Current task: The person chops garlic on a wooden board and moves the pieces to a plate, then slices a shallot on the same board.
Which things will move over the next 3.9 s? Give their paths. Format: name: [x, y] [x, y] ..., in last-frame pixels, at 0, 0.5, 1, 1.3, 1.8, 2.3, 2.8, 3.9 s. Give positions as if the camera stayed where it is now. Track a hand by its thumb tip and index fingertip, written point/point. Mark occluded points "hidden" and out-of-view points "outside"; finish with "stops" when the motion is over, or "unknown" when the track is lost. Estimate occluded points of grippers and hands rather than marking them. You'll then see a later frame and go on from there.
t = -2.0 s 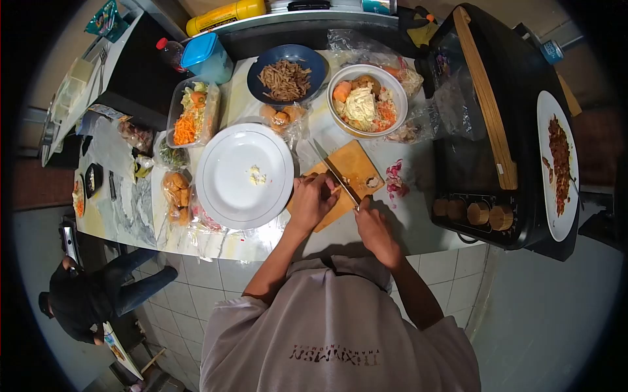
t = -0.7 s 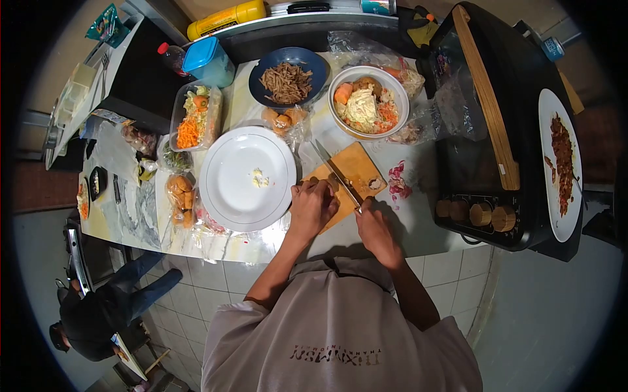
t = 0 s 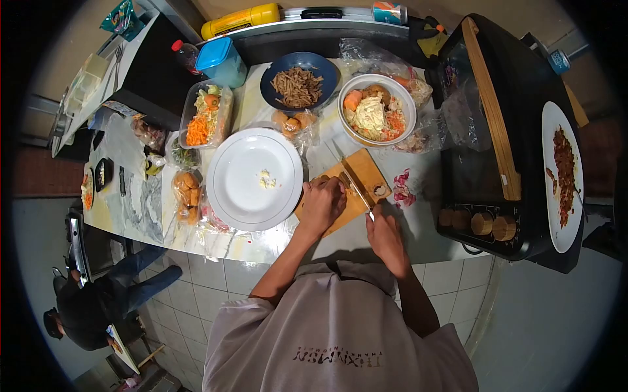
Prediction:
left hand: [342, 195]/[340, 189] [338, 195]/[336, 189] [332, 196]/[332, 190] [338, 196]/[337, 190] [336, 196]/[336, 191] [336, 197]/[335, 191] [346, 211]/[348, 198] [347, 195]/[346, 186]
right hand: [367, 216]/[375, 211] [366, 214]/[373, 212] [363, 218]/[371, 218] [364, 217]/[371, 216] [362, 220]/[370, 224] [360, 220]/[367, 222] [361, 220]/[368, 218] [362, 216]/[371, 216]

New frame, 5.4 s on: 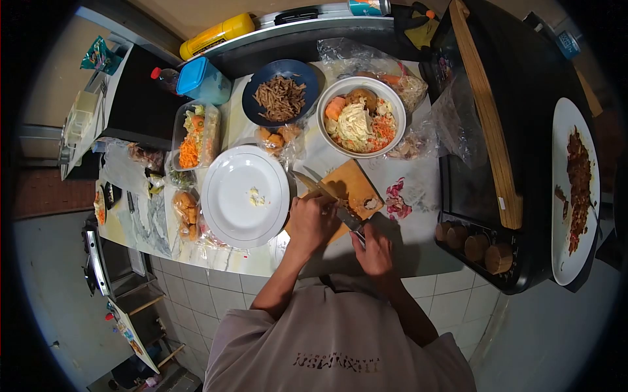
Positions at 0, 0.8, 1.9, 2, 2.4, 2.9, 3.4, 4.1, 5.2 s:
kitchen knife: [339, 209] [341, 211] [354, 198] [354, 197] [351, 201] [343, 209] [344, 211] [348, 210] [344, 214]
left hand: [334, 205]/[333, 201] [331, 205]/[331, 199] [326, 219]/[325, 214] [321, 216]/[321, 212] [323, 221]/[319, 213] [319, 202]/[321, 189] [343, 168]/[348, 159] [344, 167]/[348, 161] [345, 173]/[350, 164]
right hand: [351, 231]/[363, 231] [353, 235]/[364, 233] [365, 226]/[372, 232] [364, 227]/[371, 232] [363, 228]/[370, 232] [352, 231]/[364, 234] stops

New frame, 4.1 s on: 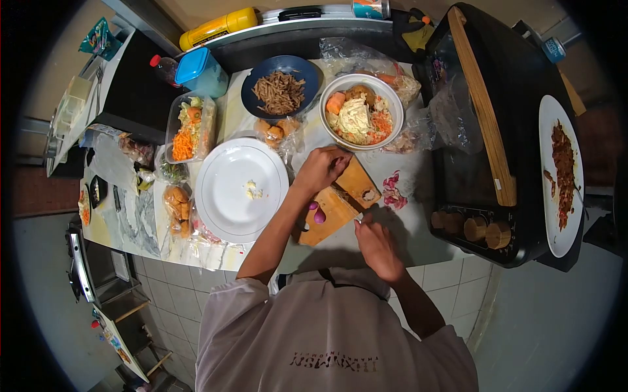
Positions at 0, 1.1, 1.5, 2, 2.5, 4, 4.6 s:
right hand: [355, 222]/[367, 226] [350, 224]/[360, 231] [348, 228]/[358, 235] [352, 226]/[364, 231] [354, 225]/[364, 229] [354, 224]/[366, 225] [356, 219]/[366, 223]

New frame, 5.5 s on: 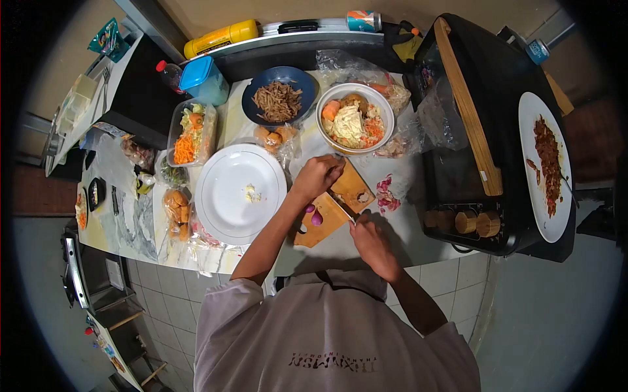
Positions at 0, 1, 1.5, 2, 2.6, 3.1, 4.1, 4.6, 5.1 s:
left hand: [338, 167]/[342, 161] [340, 166]/[344, 159] [341, 168]/[345, 159] [341, 168]/[345, 160] [340, 169]/[344, 162] [342, 167]/[344, 161] [343, 171]/[344, 166] [342, 169]/[342, 166] [334, 177]/[333, 175]

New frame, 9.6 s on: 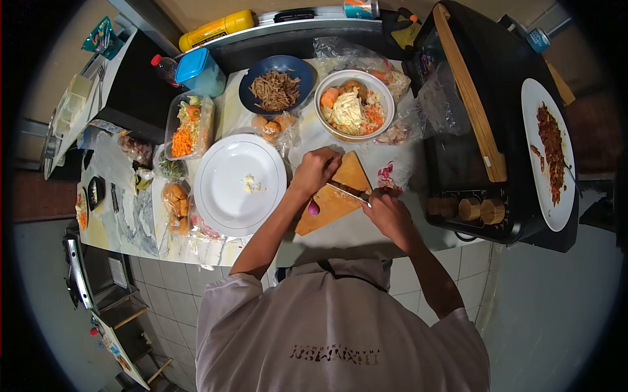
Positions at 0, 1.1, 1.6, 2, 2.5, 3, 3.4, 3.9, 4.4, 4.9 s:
right hand: [364, 203]/[373, 204] [356, 212]/[363, 215] [357, 215]/[365, 218] [357, 213]/[366, 217] [360, 201]/[369, 204] [362, 203]/[369, 206] [362, 206]/[370, 211] [359, 213]/[366, 215] stops

